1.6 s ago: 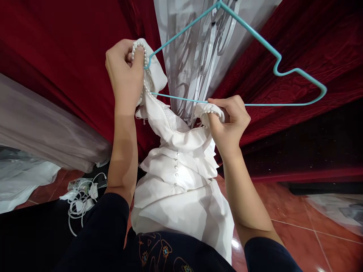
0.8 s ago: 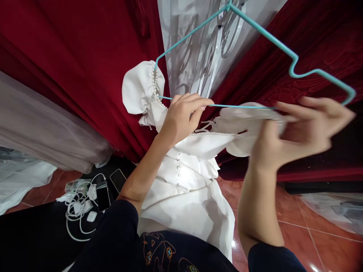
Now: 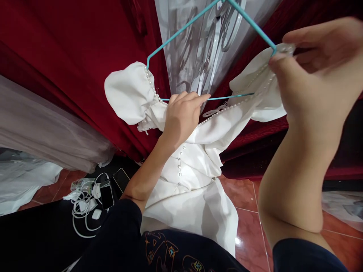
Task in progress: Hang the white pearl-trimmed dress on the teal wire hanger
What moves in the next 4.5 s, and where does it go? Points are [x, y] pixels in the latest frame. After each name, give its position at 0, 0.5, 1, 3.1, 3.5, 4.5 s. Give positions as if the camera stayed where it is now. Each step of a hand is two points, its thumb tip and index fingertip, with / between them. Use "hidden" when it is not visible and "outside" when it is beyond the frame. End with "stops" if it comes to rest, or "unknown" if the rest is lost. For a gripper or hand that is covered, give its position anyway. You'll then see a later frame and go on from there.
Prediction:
teal wire hanger: [213, 54] [216, 55] [219, 54] [224, 54] [217, 53] [223, 54]
left hand: [196, 103]/[211, 99] [197, 105]/[208, 102] [141, 71]/[151, 56] [190, 105]/[204, 103] [189, 109]/[198, 104] [155, 47]/[157, 53]
right hand: [261, 65]/[273, 42] [208, 111]/[202, 98] [211, 108]/[201, 103] [295, 102]/[301, 88] [221, 110]/[215, 100] [226, 104]/[217, 99]

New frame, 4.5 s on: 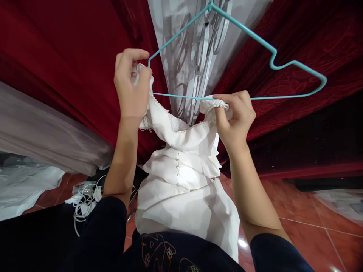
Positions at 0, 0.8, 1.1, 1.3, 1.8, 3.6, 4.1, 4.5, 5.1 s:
teal wire hanger: [213, 57] [217, 57] [218, 56] [217, 56] [208, 56] [203, 59] [204, 56] [215, 58] [216, 57]
left hand: [148, 55]/[150, 59] [190, 104]/[202, 102] [189, 104]/[200, 100] [190, 104]/[201, 101] [184, 104]/[194, 102] [173, 101]/[182, 94] [175, 104]/[185, 101] [177, 104]/[190, 102] [170, 114]/[172, 108]

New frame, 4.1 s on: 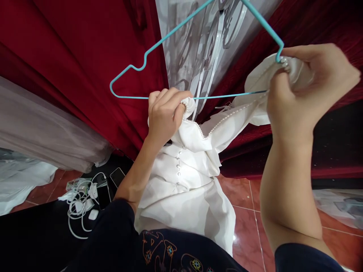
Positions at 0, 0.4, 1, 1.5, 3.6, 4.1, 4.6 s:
teal wire hanger: [216, 50] [227, 53] [228, 52] [227, 51] [227, 55] [220, 53] [224, 53]
left hand: [180, 101]/[190, 99] [181, 101]/[196, 100] [175, 112]/[177, 105] [119, 71]/[123, 58] [193, 104]/[213, 104] [192, 104]/[212, 106] [197, 102]/[213, 105]

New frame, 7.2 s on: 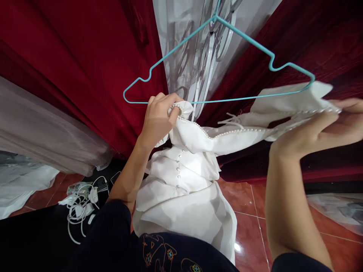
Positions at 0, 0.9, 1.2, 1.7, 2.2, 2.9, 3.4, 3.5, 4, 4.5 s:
teal wire hanger: [216, 64] [219, 65] [222, 65] [220, 64] [221, 62] [216, 64] [206, 62] [202, 63] [208, 62] [209, 62]
left hand: [173, 108]/[182, 108] [129, 112]/[127, 107] [126, 71]/[117, 68] [132, 71]/[129, 66] [165, 81]/[167, 62] [188, 107]/[206, 109] [185, 107]/[201, 109] [183, 106]/[199, 107] [186, 106]/[202, 108] [179, 98]/[190, 91]
right hand: [328, 99]/[319, 107] [230, 107]/[221, 101] [232, 106]/[222, 102] [227, 108]/[216, 104] [232, 106]/[221, 102] unknown

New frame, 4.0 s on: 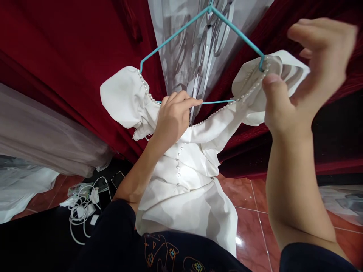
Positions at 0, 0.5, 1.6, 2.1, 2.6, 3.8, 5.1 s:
teal wire hanger: [205, 59] [207, 58] [203, 58] [210, 58] [214, 60] [216, 61] [213, 59]
white pearl-trimmed dress: [184, 165] [184, 166] [185, 171] [185, 167] [184, 167] [183, 172] [184, 164]
left hand: [184, 104]/[200, 106] [177, 97]/[188, 88] [169, 108]/[179, 101] [174, 109]/[188, 104] [173, 106]/[189, 104] [123, 56]/[112, 63] [189, 104]/[198, 106]
right hand: [274, 79]/[283, 37] [204, 106]/[199, 98] [204, 108]/[194, 101] [258, 78]/[279, 51] unknown

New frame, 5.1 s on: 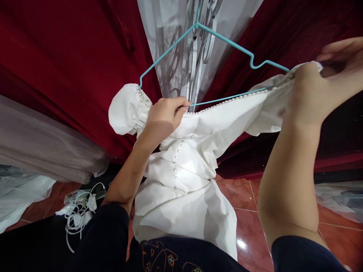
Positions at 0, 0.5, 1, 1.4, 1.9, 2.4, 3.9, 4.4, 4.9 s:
teal wire hanger: [201, 66] [201, 66] [195, 68] [201, 67] [201, 69] [181, 76] [184, 69] [204, 71] [209, 71]
white pearl-trimmed dress: [180, 166] [181, 167] [178, 167] [179, 170] [179, 171] [181, 173] [178, 171] [177, 171] [177, 175]
left hand: [182, 109]/[191, 110] [182, 109]/[189, 111] [179, 110]/[187, 112] [170, 108]/[176, 101] [123, 87]/[132, 85] unknown
right hand: [302, 72]/[319, 60] [309, 65]/[309, 56] [262, 52]/[273, 31] [193, 116]/[189, 105] [197, 110]/[191, 108] [194, 117]/[187, 113] [243, 84]/[240, 79] unknown

